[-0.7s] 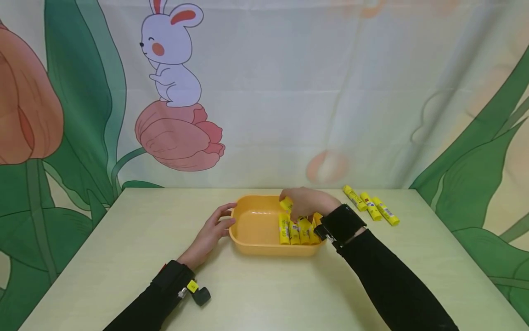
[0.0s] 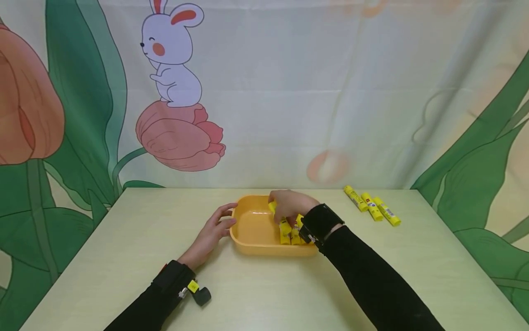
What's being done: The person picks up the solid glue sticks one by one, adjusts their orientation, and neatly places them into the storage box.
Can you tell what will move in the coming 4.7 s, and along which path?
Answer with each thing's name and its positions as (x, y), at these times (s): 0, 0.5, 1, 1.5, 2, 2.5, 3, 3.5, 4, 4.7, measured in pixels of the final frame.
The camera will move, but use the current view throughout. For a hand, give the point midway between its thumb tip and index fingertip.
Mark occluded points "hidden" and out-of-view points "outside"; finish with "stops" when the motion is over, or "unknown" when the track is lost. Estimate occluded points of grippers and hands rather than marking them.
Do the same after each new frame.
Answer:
yellow glue stick: (279, 218) (278, 228) (275, 231) (275, 230) (275, 230) (274, 230) (244, 228) stops
right hand: (271, 212) (269, 218) (269, 226) (269, 227) (268, 226) (269, 225) (272, 208) (287, 196) (299, 193) (313, 193)

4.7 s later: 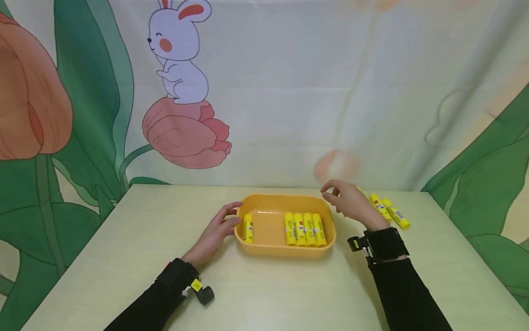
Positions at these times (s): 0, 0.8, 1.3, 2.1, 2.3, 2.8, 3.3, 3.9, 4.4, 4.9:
right hand: (320, 193) (359, 180) (375, 178) (384, 193) (386, 196) (386, 199) (384, 201) (387, 204) (388, 211) unknown

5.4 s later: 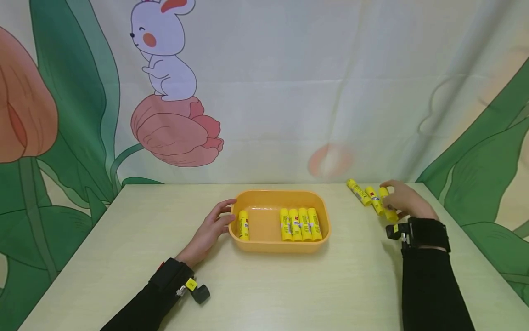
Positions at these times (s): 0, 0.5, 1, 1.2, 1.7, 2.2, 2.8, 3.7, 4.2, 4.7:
yellow glue stick: (388, 205) (385, 200) (384, 194) (382, 192) (375, 190) (366, 191) (352, 194) (333, 199) (327, 202) (324, 202)
right hand: (379, 195) (375, 190) (372, 184) (370, 182) (362, 181) (353, 182) (339, 185) (321, 190) (316, 192) (313, 194)

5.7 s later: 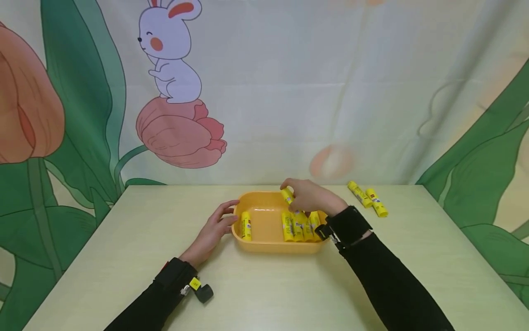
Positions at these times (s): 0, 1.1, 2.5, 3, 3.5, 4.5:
yellow glue stick: (294, 204) (279, 227) (276, 227) (258, 227) stops
right hand: (283, 199) (275, 222) (270, 218) (303, 194) (327, 188) (369, 176)

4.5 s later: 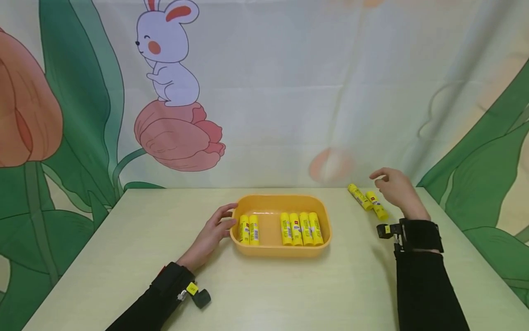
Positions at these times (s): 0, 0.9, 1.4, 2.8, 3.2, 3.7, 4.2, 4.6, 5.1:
yellow glue stick: (377, 205) (377, 205) (378, 206) (384, 210) (375, 205) (369, 199) (364, 197) (357, 197) (350, 196)
right hand: (368, 179) (369, 192) (369, 196) (373, 199) (364, 194) (358, 189) (352, 188) (345, 187) (337, 186)

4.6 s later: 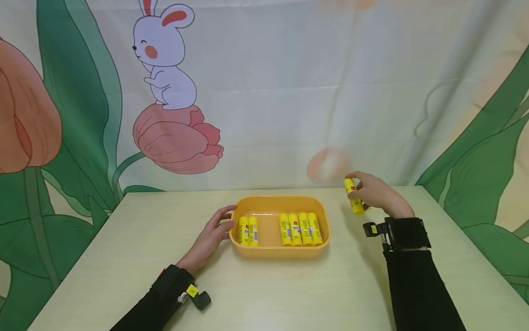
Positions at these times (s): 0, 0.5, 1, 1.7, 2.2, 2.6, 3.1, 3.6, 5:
yellow glue stick: (354, 197) (348, 196) (339, 198) (331, 203) (330, 203) (326, 204) (319, 207) (313, 210) (292, 214)
right hand: (343, 186) (335, 185) (326, 189) (319, 193) (317, 193) (314, 194) (306, 197) (300, 200) (282, 207)

